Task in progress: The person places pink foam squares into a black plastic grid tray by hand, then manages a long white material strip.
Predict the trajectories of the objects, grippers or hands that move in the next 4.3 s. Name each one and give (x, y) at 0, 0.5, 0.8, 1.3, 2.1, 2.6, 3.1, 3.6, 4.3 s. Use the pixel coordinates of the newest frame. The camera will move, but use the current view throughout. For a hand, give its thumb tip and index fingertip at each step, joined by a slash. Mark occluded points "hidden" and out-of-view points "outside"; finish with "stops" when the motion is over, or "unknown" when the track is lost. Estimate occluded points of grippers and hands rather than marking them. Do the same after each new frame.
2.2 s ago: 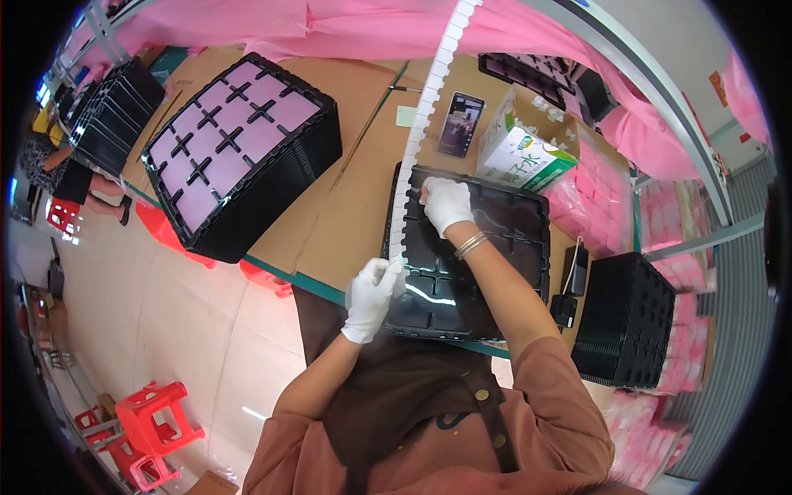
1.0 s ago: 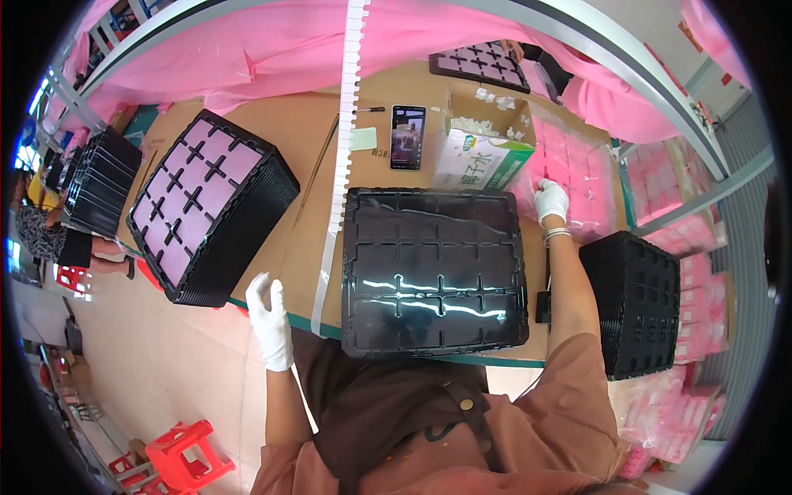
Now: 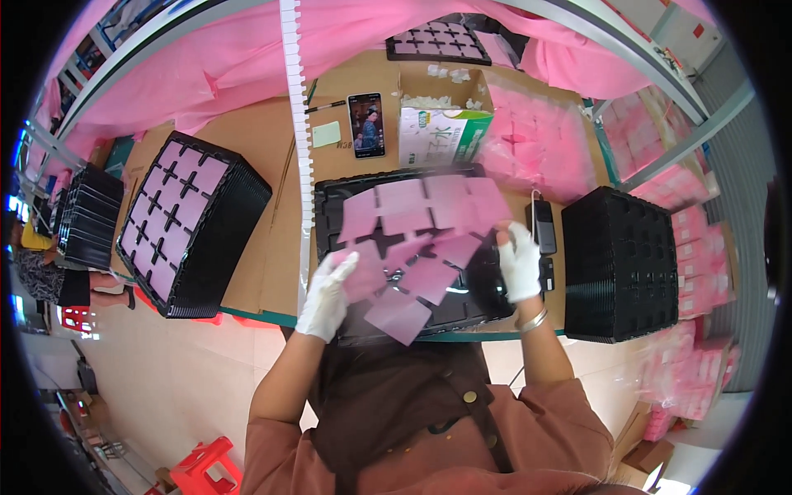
black plastic grid tray: (412, 257) (412, 257) (412, 257) (412, 257) (412, 257) (412, 257) (412, 257) (411, 251) (190, 208)
pink foam square sheet: (418, 241) (357, 238) (367, 235) (414, 254) (409, 252) (410, 251) (410, 251) (411, 252) (190, 208)
left hand: (354, 257)/(357, 255) (306, 276)/(304, 267) (315, 277)/(310, 264) (348, 246)/(339, 230) (345, 245)/(327, 224) (375, 250)/(353, 221) (369, 269)/(341, 239) (339, 306)/(322, 292) (154, 317)/(147, 307)
right hand: (498, 235)/(501, 227) (432, 197)/(441, 190) (460, 219)/(450, 202) (508, 295)/(497, 286) (509, 293)/(500, 282) (484, 225)/(481, 216) (489, 201)/(489, 195) (510, 268)/(517, 267) (357, 245)/(361, 219)

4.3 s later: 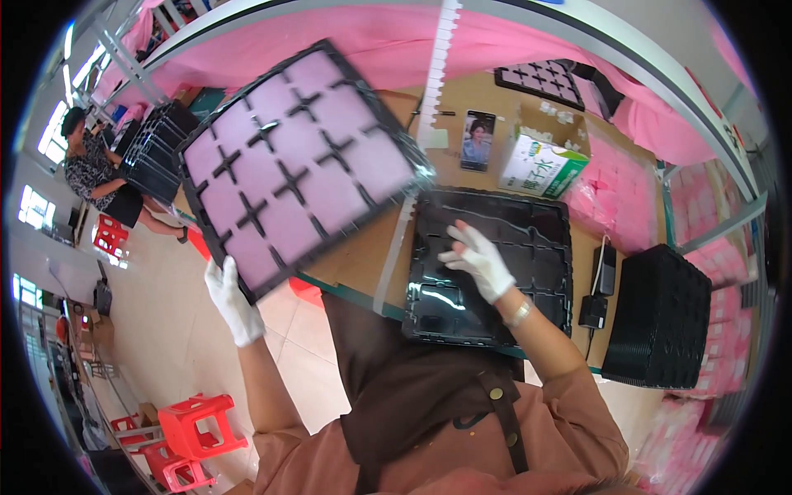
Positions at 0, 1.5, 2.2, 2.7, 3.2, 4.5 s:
long white sticker strip: (424, 134) (405, 143) (394, 153) (400, 160) (408, 162) (393, 163)
black plastic grid tray: (297, 167) (271, 170) stops
pink foam square sheet: (297, 167) (271, 170) stops
left hand: (229, 258)/(221, 248) (398, 240)/(402, 242) (384, 237)/(390, 241) (392, 243)/(398, 248) (398, 248)/(404, 252) (399, 241)/(404, 251)
right hand: (459, 244)/(460, 222) (410, 254)/(409, 247) (445, 216)/(448, 215) (463, 196)/(461, 193) (451, 203)/(449, 192) (507, 199)/(505, 208)

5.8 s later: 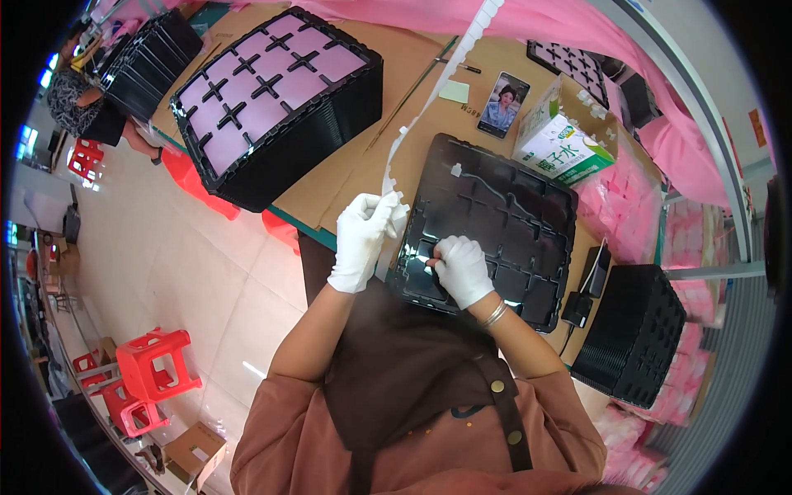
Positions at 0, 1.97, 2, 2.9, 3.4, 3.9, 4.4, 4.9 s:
long white sticker strip: (416, 120) (449, 98) (449, 97) (431, 93) (436, 90) (440, 91) (438, 95) (441, 99)
small white sticker tab: hidden hidden hidden (529, 273) (535, 300) (534, 303) (537, 301) (538, 297)
left hand: (394, 195)/(393, 206) (444, 191)/(443, 203) (446, 192)/(445, 204) (428, 178)/(429, 189) (424, 184)/(426, 188) (419, 184)/(422, 194) (415, 188)/(414, 202) (418, 193)/(417, 207)
right hand: (431, 260)/(441, 257) (476, 202)/(480, 201) (451, 210)/(454, 209) (536, 276)/(540, 274) (545, 301)/(547, 290) (542, 302)/(543, 298) (547, 301)/(547, 298) (546, 295)/(545, 293)

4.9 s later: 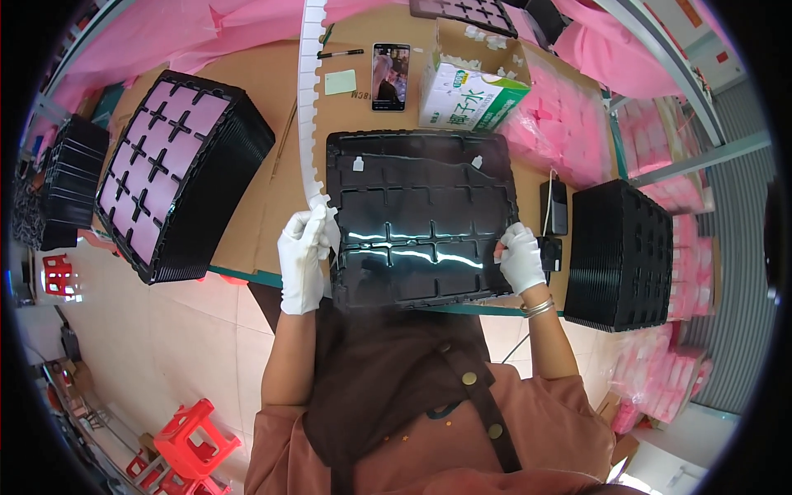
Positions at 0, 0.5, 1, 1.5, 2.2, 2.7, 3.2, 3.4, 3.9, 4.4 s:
long white sticker strip: (306, 105) (310, 109) (309, 114) (308, 117) (314, 121) (313, 124) (314, 126) (312, 124) (314, 109) (317, 107)
left hand: (318, 209)/(324, 222) (321, 211)/(326, 221) (316, 215)/(324, 225) (313, 214)/(320, 226) (317, 216)/(322, 230) (316, 218)/(321, 231) (318, 222)/(321, 234) (315, 221)/(318, 233) (309, 227)/(314, 238) (317, 223)/(320, 235)
right hand: (506, 252)/(504, 251) (500, 257)/(506, 246) (502, 258)/(504, 249) (505, 256)/(505, 255) (506, 252)/(506, 252) (505, 252)/(506, 251) (510, 260)/(507, 259) (512, 253)/(513, 252) (487, 168)/(482, 163) (486, 161)/(486, 157)

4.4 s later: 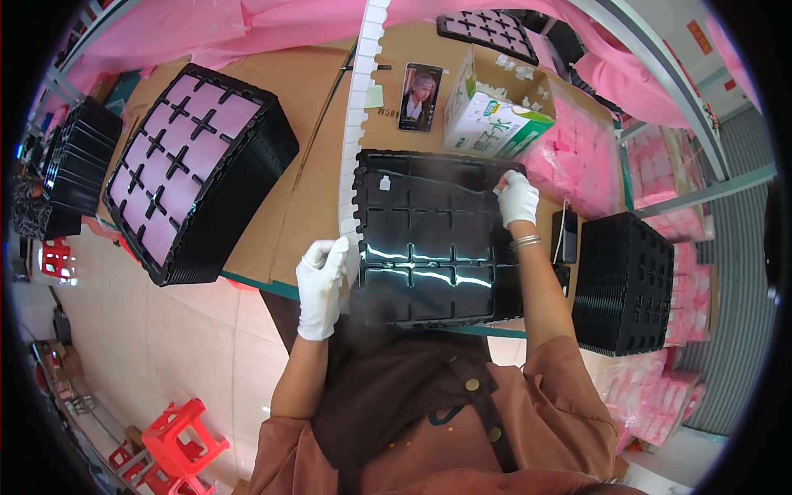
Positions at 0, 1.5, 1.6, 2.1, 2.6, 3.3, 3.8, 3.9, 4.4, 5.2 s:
long white sticker strip: (353, 124) (357, 129) (363, 111) stops
left hand: (343, 241)/(344, 252) (331, 243)/(334, 252) (327, 245)/(331, 252) (321, 246)/(326, 253) (321, 255)/(319, 256) (310, 264)/(314, 260) (310, 302)/(309, 300) (327, 280)/(338, 280) (442, 249)/(455, 248) (319, 282)/(335, 278)
right hand: (503, 187)/(502, 183) (409, 183)/(406, 183) (402, 177)/(398, 177) (395, 180)/(397, 179) (414, 176)/(409, 178) (587, 155)/(586, 150) (536, 164)/(538, 161) (542, 162)/(543, 160) (562, 157)/(557, 150) (536, 163)/(538, 156)

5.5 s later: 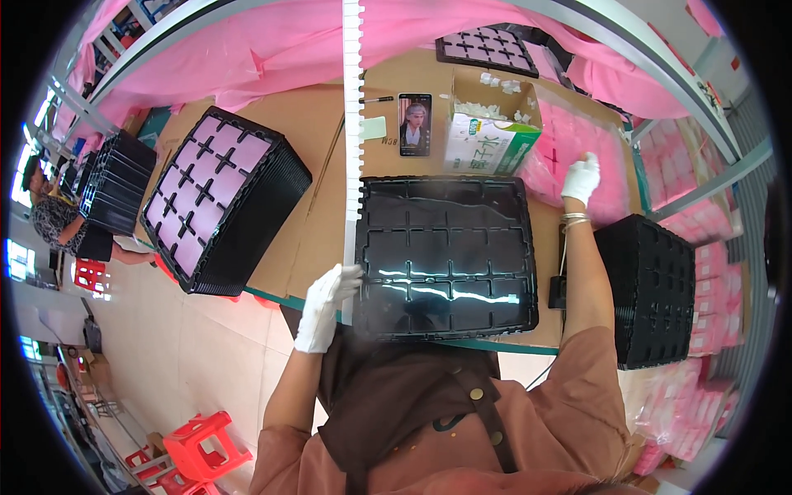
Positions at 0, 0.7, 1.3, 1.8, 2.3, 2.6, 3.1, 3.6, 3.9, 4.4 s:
pink foam square sheet: (572, 155) (436, 257) (447, 265) (440, 253) (444, 256) stops
left hand: (336, 268)/(357, 269) (384, 271)/(387, 272) (388, 270)/(381, 244) (381, 243)/(357, 215) (389, 296)/(364, 258) (382, 303)/(363, 268) (352, 306)/(331, 284) (409, 223)/(386, 197) (404, 343)/(397, 304) (369, 302)/(348, 288)
right hand: (582, 156)/(582, 154) (462, 295)/(458, 285) (528, 248)/(529, 235) (521, 244)/(522, 239) (530, 288)/(544, 257) (520, 293)/(534, 265) (552, 278)/(559, 266) (513, 191)/(514, 185) (515, 290)/(512, 293) (538, 268)/(538, 279)

